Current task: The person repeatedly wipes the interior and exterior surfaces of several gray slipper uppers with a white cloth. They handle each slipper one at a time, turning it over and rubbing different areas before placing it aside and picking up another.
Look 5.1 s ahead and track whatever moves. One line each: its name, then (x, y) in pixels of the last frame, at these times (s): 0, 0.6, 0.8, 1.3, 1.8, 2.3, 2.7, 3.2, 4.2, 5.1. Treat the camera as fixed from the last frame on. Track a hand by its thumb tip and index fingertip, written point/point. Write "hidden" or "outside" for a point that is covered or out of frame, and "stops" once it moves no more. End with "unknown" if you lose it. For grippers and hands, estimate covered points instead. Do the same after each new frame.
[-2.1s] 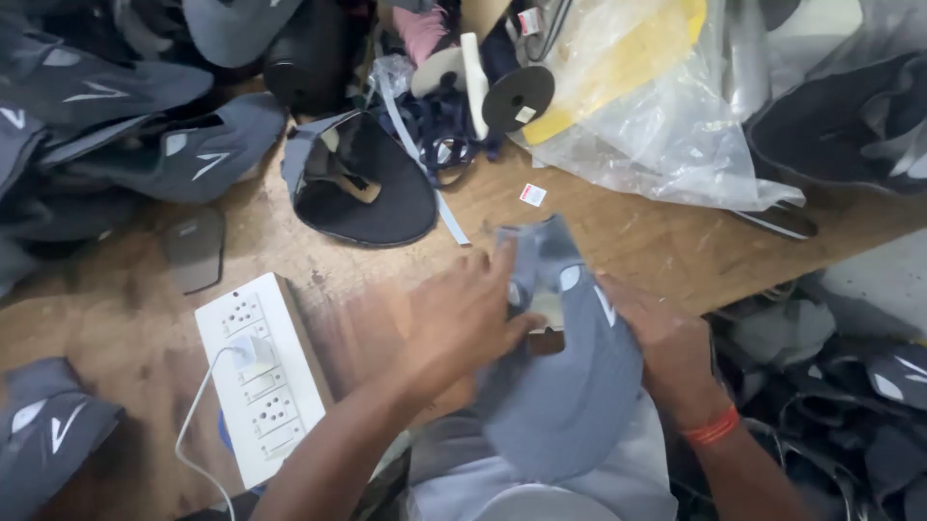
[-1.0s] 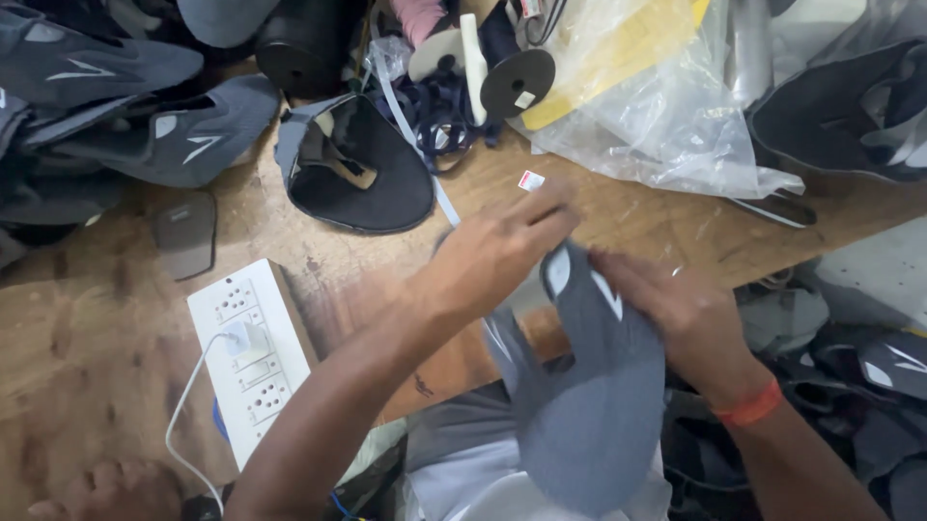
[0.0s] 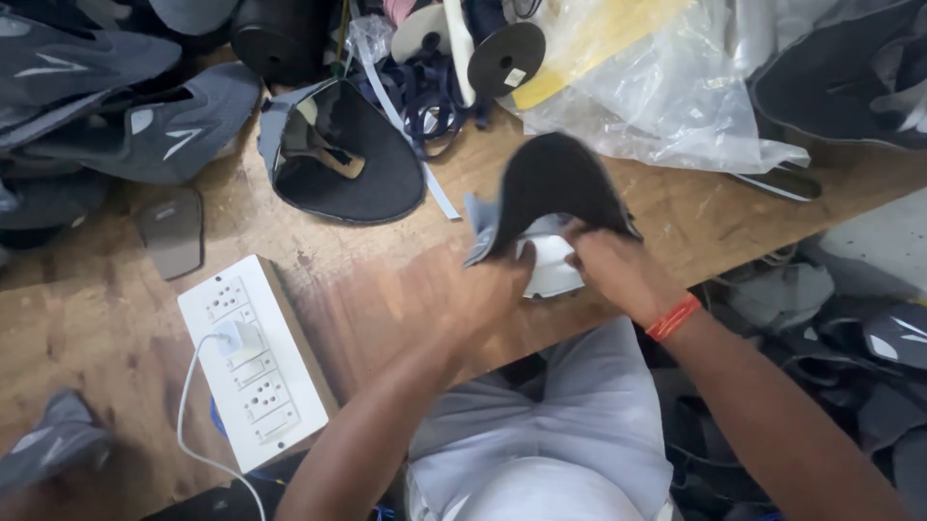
gray slipper upper with white logo: (553, 210) (571, 233) (559, 233) (581, 191) (567, 213) (569, 219) (565, 217) (589, 236) (549, 225) (555, 226)
left hand: (519, 267)/(524, 244) (535, 281)/(545, 244) (556, 283)/(556, 238) (566, 285)/(552, 241) (565, 276)/(552, 242) (552, 237)/(553, 216) (517, 227)/(520, 211) (524, 213)/(531, 199) (543, 247)/(539, 208) (553, 236)/(554, 223)
right hand: (577, 262)/(578, 253) (574, 252)/(579, 242) (569, 265)/(566, 247) (574, 232)/(581, 229) (557, 244)/(551, 243) (563, 232)/(558, 204) (552, 253)/(553, 199) (557, 276)/(548, 241) (571, 261)/(553, 229) (580, 268)/(569, 239)

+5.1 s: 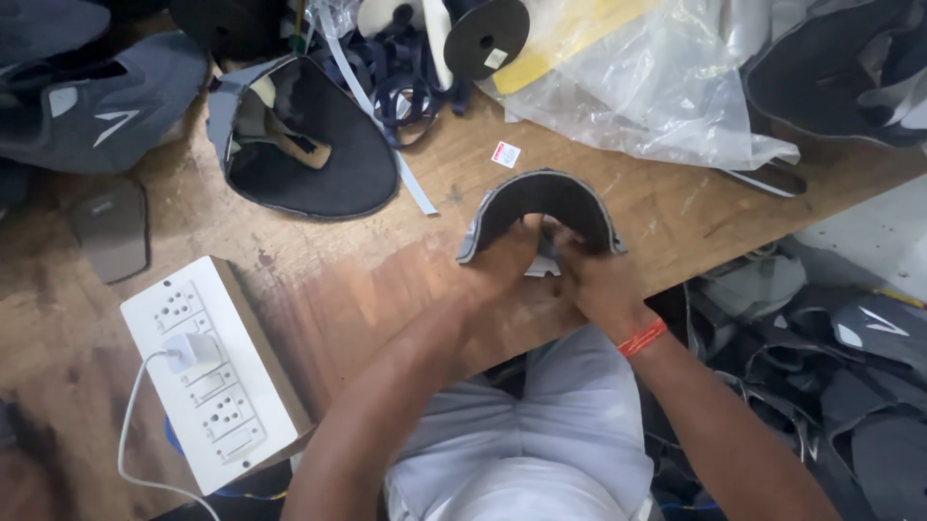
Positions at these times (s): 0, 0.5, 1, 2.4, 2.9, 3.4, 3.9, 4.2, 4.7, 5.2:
gray slipper upper with white logo: (540, 217) (557, 253) (573, 203) (504, 227) (518, 218) (505, 240) (513, 251) (495, 241) (484, 234) (579, 226)
left hand: (537, 227)/(538, 213) (538, 244)/(534, 224) (546, 241)/(548, 216) (519, 237)/(524, 197) (538, 193)/(538, 165) (517, 264)/(517, 220) (519, 288)/(518, 238) (513, 314)/(513, 285) (532, 269)/(539, 233) (542, 269)/(518, 214)
right hand: (568, 264)/(557, 233) (580, 266)/(556, 224) (574, 259)/(577, 245) (545, 252)/(541, 229) (561, 244)/(553, 218) (526, 285)/(542, 257) (557, 266)/(547, 239) (520, 284)/(509, 258) (541, 214)/(527, 188) (555, 253)/(537, 216)

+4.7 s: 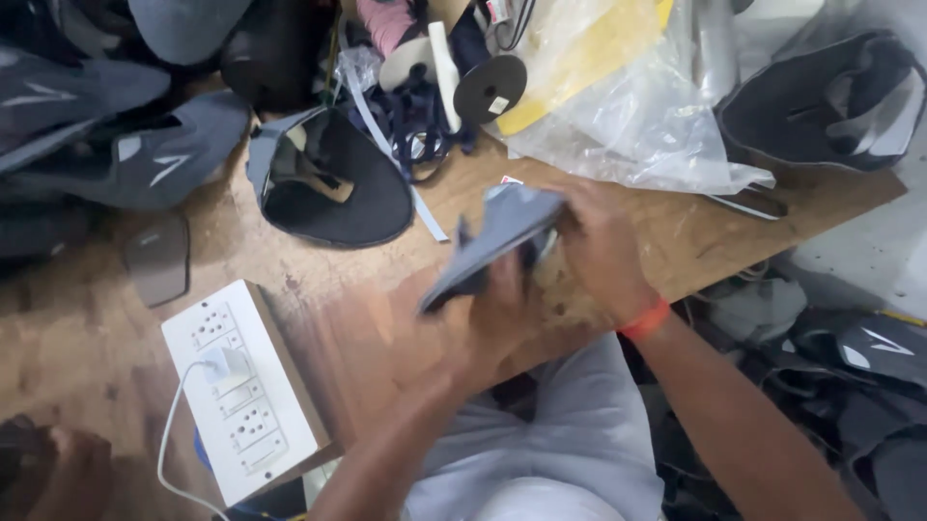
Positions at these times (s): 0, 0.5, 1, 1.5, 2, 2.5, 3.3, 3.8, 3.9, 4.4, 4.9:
gray slipper upper with white logo: (495, 243) (582, 238) (584, 247) (596, 233) (596, 241) (604, 247) (600, 257) (615, 248) (699, 268) hidden hidden
left hand: (539, 278)/(547, 247) (548, 278)/(527, 228) (523, 249)/(525, 225) (535, 248)/(538, 229) (524, 298)/(523, 277) (558, 311)/(553, 268) (574, 369)/(568, 305) (524, 222)/(537, 184) (586, 248)/(592, 236) (458, 38)/(464, 8) outside
right hand: (547, 223)/(535, 200) (559, 262)/(543, 228) (567, 248)/(566, 221) (559, 236)/(564, 215) (579, 249)/(570, 225) (584, 272)/(569, 233) (543, 290)/(527, 265) (513, 355)/(499, 339) (490, 373)/(470, 365) (548, 296)/(539, 281) (546, 312)/(537, 292)

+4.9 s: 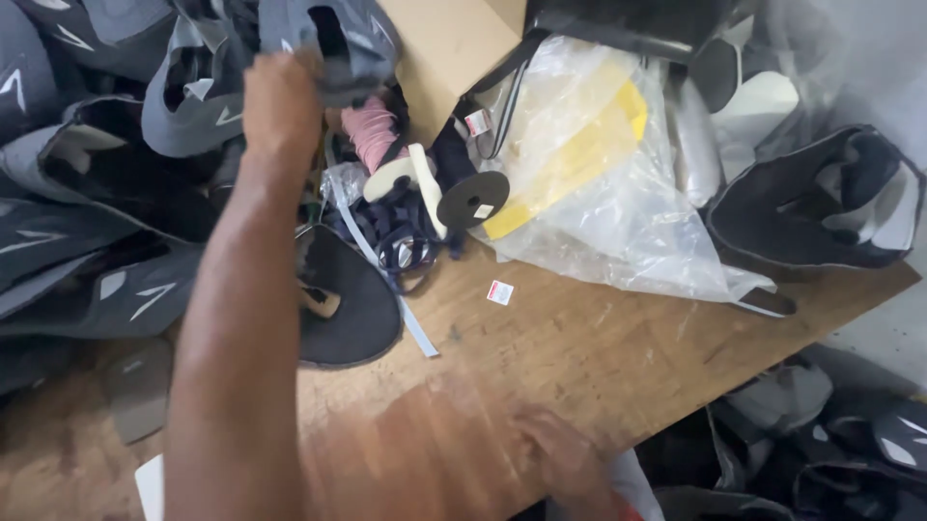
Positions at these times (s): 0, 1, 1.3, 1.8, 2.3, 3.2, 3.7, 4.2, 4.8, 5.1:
gray slipper upper with white logo: (330, 43) outside (503, 469) outside outside (514, 482) (409, 376) (510, 348) (532, 353) (524, 353)
left hand: (312, 80)/(319, 72) outside/(487, 488) outside/(496, 511) outside outside/(530, 516) (443, 498)/(454, 423) (444, 424)/(436, 384) (489, 375)/(495, 365) (506, 397)/(508, 389) (520, 405)/(521, 380)
right hand: (528, 444)/(516, 423) (570, 464)/(574, 434) (687, 457)/(663, 455) outside/(574, 457) outside/(605, 446) outside/(654, 511) (584, 495)/(596, 475) (544, 392)/(517, 355) (555, 384)/(535, 351) (550, 373)/(545, 360)

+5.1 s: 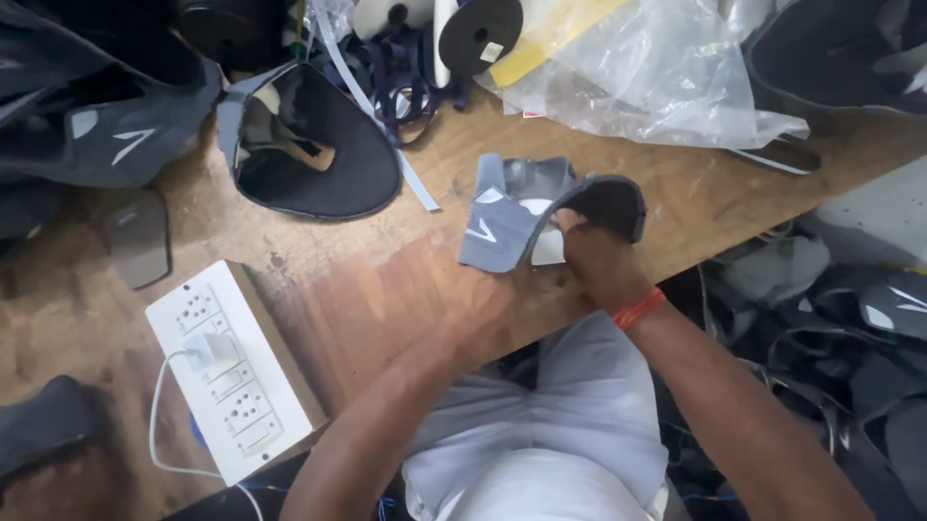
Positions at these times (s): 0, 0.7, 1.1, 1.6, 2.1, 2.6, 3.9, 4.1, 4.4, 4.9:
gray slipper upper with white logo: (547, 214) (558, 153) (558, 155) (571, 202) (570, 217) (586, 250) (563, 220) (549, 247) (550, 254) (569, 258)
left hand: (534, 270)/(537, 247) (576, 293)/(543, 221) (562, 287)/(549, 235) (571, 264)/(564, 217) (567, 253)/(563, 221) (554, 216)/(549, 200) (578, 223)/(578, 205) (558, 215)/(561, 208) (556, 235)/(571, 217) (550, 271)/(544, 226)
right hand: (569, 239)/(565, 226) (544, 193)/(547, 191) (543, 210)/(543, 206) (565, 224)/(555, 207) (556, 259)/(557, 200) (568, 265)/(560, 230) (581, 256)/(574, 228) (578, 275)/(576, 256) (569, 272)/(557, 229) (570, 268)/(547, 226)

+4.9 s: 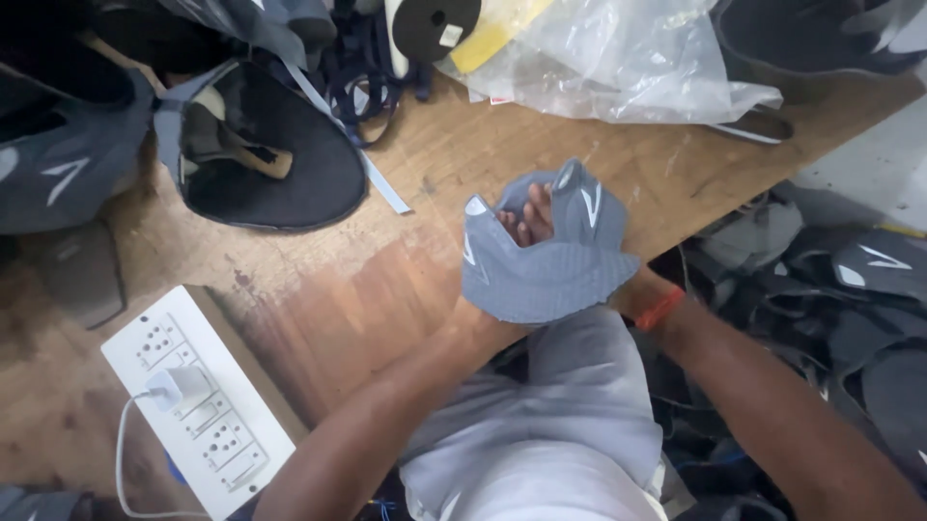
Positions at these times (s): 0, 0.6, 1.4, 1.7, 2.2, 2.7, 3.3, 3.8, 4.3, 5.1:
gray slipper upper with white logo: (547, 249) (553, 217) (456, 228) (481, 231) (493, 224) (497, 224) (491, 238) (463, 231) (505, 189) (582, 202)
left hand: (530, 263)/(518, 219) (512, 230)/(509, 199) (471, 249)/(471, 245) (515, 246)/(513, 203) (515, 197)/(520, 171) (515, 244)/(517, 206) (517, 265)/(492, 209) (524, 309)/(513, 272) (501, 232)/(473, 196) (518, 238)/(508, 207)
right hand: (549, 259)/(522, 219) (585, 240)/(575, 214) (513, 264)/(507, 234) (527, 258)/(524, 240) (550, 236)/(538, 212) (556, 265)/(547, 243) (545, 281)/(528, 252) (513, 263)/(495, 236) (513, 305)/(518, 291) (545, 212)/(537, 196)

